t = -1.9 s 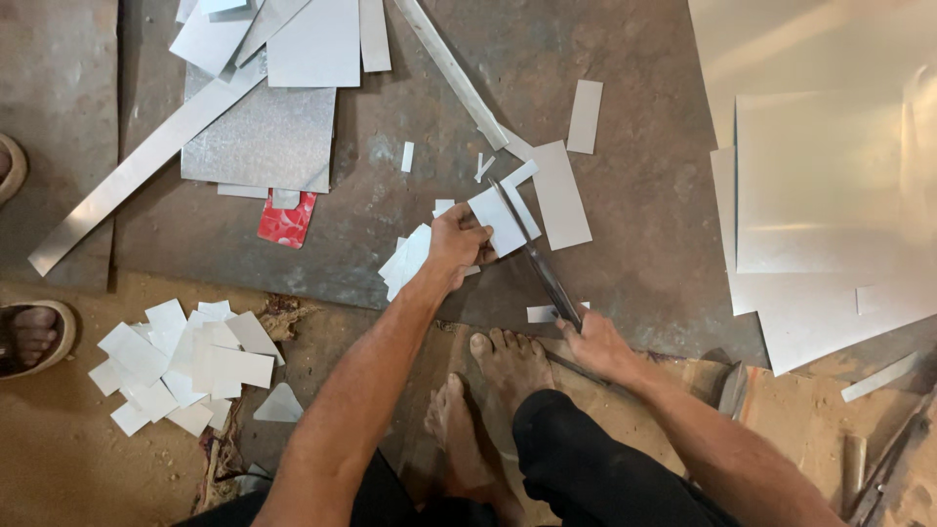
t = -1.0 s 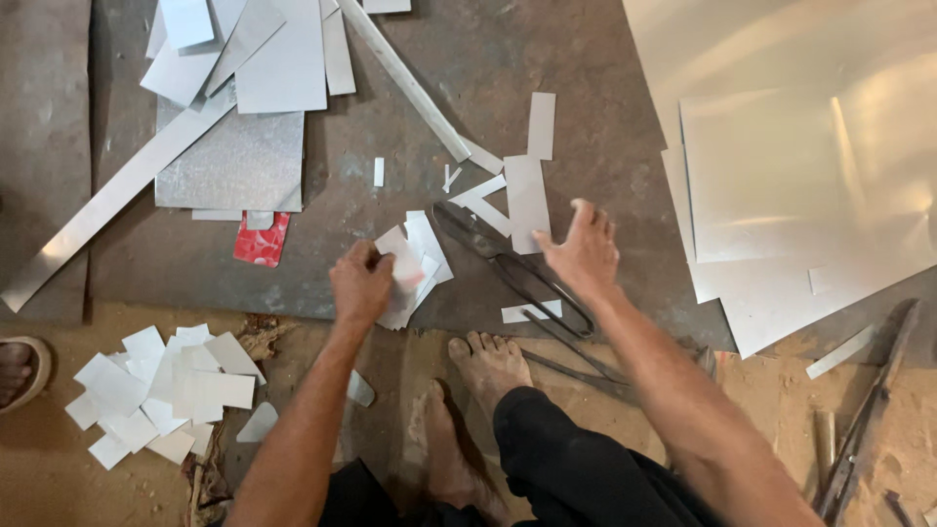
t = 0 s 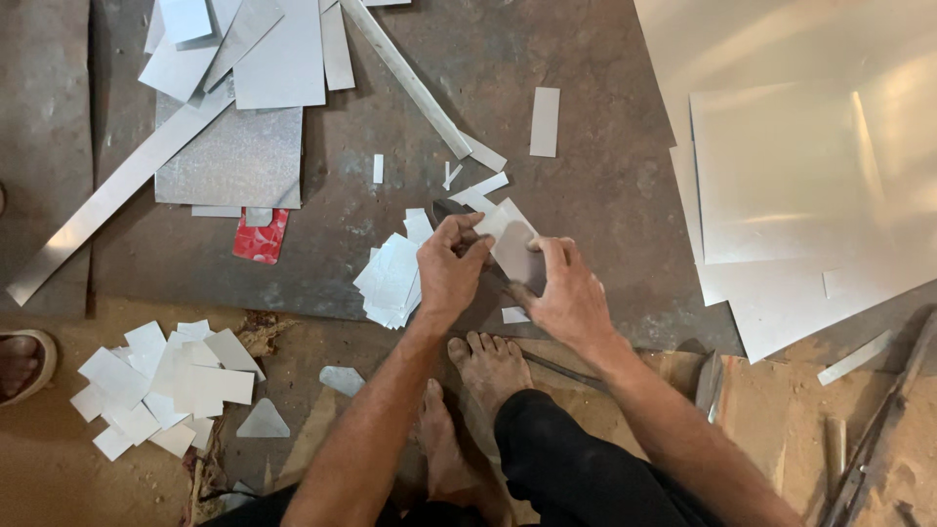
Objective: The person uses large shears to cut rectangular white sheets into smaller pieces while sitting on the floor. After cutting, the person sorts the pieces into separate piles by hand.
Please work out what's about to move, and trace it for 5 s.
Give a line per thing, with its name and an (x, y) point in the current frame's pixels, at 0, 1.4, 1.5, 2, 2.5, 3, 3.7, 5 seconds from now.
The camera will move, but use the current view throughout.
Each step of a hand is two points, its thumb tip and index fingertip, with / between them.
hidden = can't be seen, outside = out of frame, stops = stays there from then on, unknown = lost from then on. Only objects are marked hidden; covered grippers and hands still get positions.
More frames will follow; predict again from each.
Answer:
large metal shears: (495, 266) (505, 276) (502, 274) (498, 285) (502, 285) (517, 293) stops
small rectangular metal template piece: (490, 230) (411, 218) (433, 226) (445, 231) (445, 235) (421, 201) (458, 230) (485, 254)
long rectangular metal sheet piece: (517, 246) (425, 204) (447, 216) (459, 223) (452, 232) (424, 201) (461, 229) (489, 253)
left hand: (488, 238)/(481, 219) (410, 225)/(408, 219) (428, 236)/(426, 228) (443, 242)/(443, 234) (444, 245)/(448, 239) (415, 199)/(416, 194) (457, 225)/(461, 224) (483, 248)/(488, 248)
right hand: (517, 285)/(539, 244) (561, 356)/(555, 342) (554, 357)/(543, 338) (529, 338)/(529, 312) (529, 342)/(526, 337) (553, 355)/(560, 372) (549, 371)/(541, 356) (538, 339)/(546, 330)

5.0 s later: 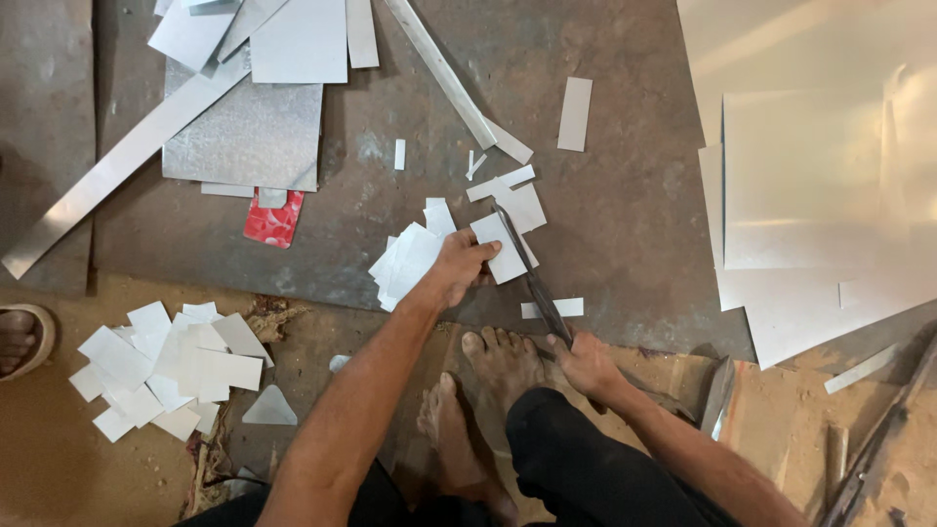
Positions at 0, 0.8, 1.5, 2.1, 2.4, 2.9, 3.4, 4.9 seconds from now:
large metal shears: (539, 290) (562, 293) stops
small rectangular metal template piece: (501, 247) (411, 266) (378, 350) (348, 365) (184, 422) hidden hidden hidden
long rectangular metal sheet piece: (504, 246) (430, 265) hidden hidden hidden hidden hidden hidden
stack of cut metal rectangles: (408, 261) (408, 261) (391, 295) (414, 299) (423, 294) (354, 284) (446, 201) (432, 239)
left hand: (500, 241)/(503, 241) (405, 251)/(407, 248) (365, 328)/(378, 333) (336, 349)/(348, 355) (161, 412)/(167, 399) (315, 440)/(307, 418) (436, 264)/(433, 253) (445, 295)/(443, 278)
right hand: (549, 336)/(556, 326) (560, 293)/(570, 263) (406, 270)/(366, 260) (456, 290)/(449, 243) (464, 268)/(465, 199) (419, 233)/(415, 146) (476, 203)/(496, 177) (472, 235)/(492, 206)

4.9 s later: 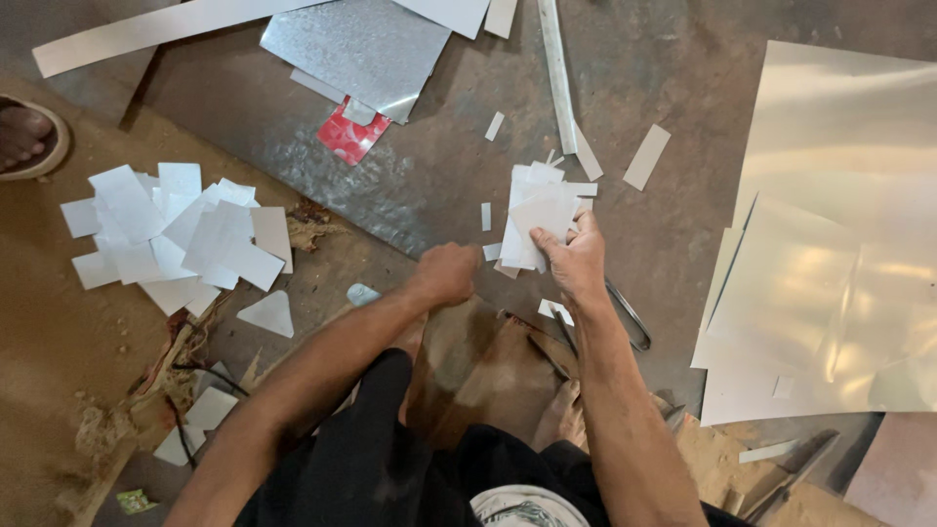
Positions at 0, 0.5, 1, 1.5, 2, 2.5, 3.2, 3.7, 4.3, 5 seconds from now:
stack of cut metal rectangles: (537, 215) (425, 206) (410, 215) (418, 221) (405, 226) (403, 222) (404, 224) (407, 218) (406, 193) (410, 197)
left hand: (471, 271)/(473, 256) (384, 178)/(436, 175) (416, 211)/(414, 193) (417, 218)/(417, 200) (415, 222)/(404, 200) (414, 217)/(402, 199) (414, 222)/(399, 201) (419, 214)/(412, 197) (411, 185)/(415, 169) (424, 201)/(410, 177)
right hand: (531, 227)/(554, 208) (454, 224)/(478, 196) (442, 215)/(459, 198) (453, 209)/(451, 201) (480, 194)/(487, 182) (480, 178)/(484, 173) (461, 199)/(477, 183) (452, 193)/(461, 184) (499, 171)/(515, 185) (482, 187)/(483, 181)

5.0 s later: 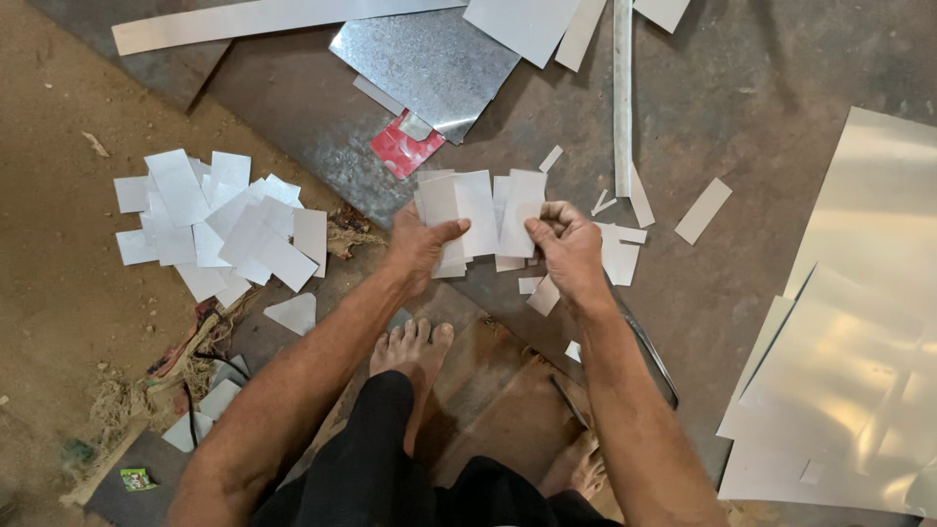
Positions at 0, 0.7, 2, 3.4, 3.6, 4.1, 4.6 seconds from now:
stack of cut metal rectangles: (454, 218) (466, 223) (446, 221) (460, 234) (517, 207) stops
left hand: (467, 225)/(457, 198) (467, 217)/(468, 200) (458, 214)/(452, 194) (454, 212)/(468, 211) (459, 216)/(471, 205) (386, 211)/(396, 195) (421, 200)/(434, 194)
right hand: (529, 219)/(530, 213) (518, 226)/(532, 211) (532, 222)/(547, 215) (518, 210)/(517, 209) (517, 214)/(510, 214) (462, 261)/(459, 229) (470, 251)/(472, 248)

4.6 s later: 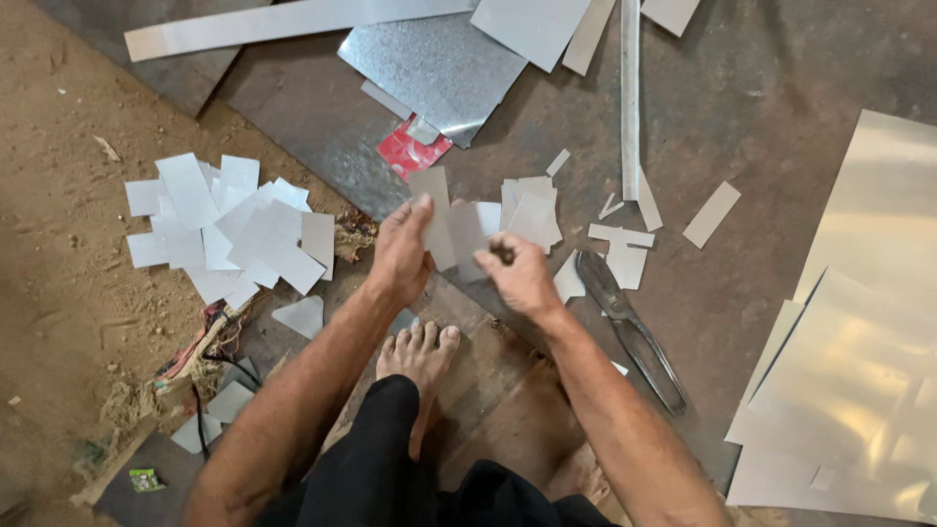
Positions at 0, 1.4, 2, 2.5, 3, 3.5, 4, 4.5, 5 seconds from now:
fanned bunch of cut metal rectangles: (228, 228) (232, 214) (232, 215) (296, 222) (372, 212) (399, 215) (440, 249) (448, 258) (446, 270)
left hand: (429, 205)/(442, 198) (301, 238)/(238, 210) (231, 233)/(216, 224) (294, 249)/(294, 229) (368, 230)/(377, 215) (391, 234)/(399, 221) (425, 262)/(433, 251) (440, 270)/(442, 274) (428, 278)/(439, 271)
right hand: (477, 256)/(479, 253) (535, 245)/(549, 229) (538, 243)/(545, 232) (417, 261)/(424, 232) (512, 253)/(514, 244) (541, 214)/(540, 207) (493, 193)/(490, 192) (480, 208)/(486, 182) (542, 177)/(554, 157)

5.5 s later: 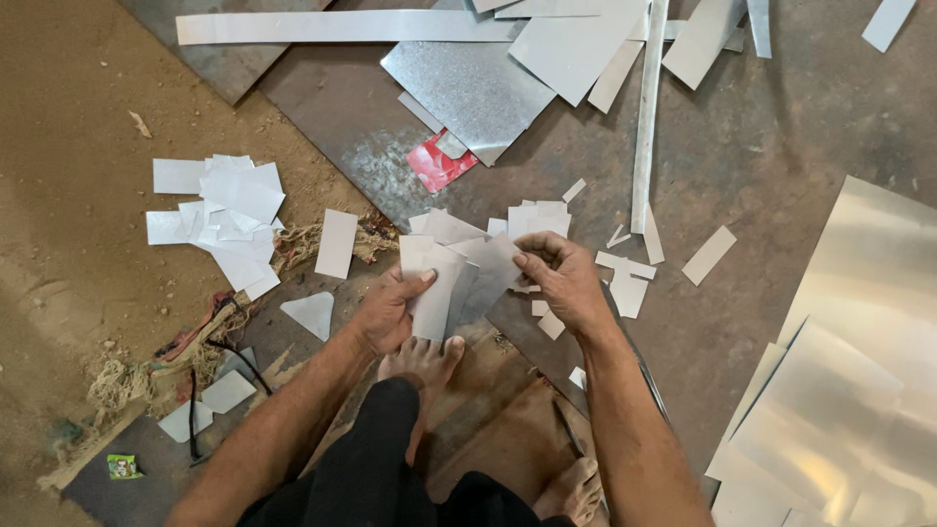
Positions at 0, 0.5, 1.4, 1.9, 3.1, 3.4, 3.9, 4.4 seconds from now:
fanned bunch of cut metal rectangles: (452, 271) (435, 257) (459, 273) (452, 275) (461, 276) (452, 275) (457, 271) (458, 269)
right hand: (518, 255)/(515, 248) (575, 229)/(574, 228) (506, 247)/(505, 244) (588, 214)/(584, 215) (517, 242)/(513, 241) (581, 215)/(573, 216) (527, 248)/(524, 250) (542, 232)/(541, 235)

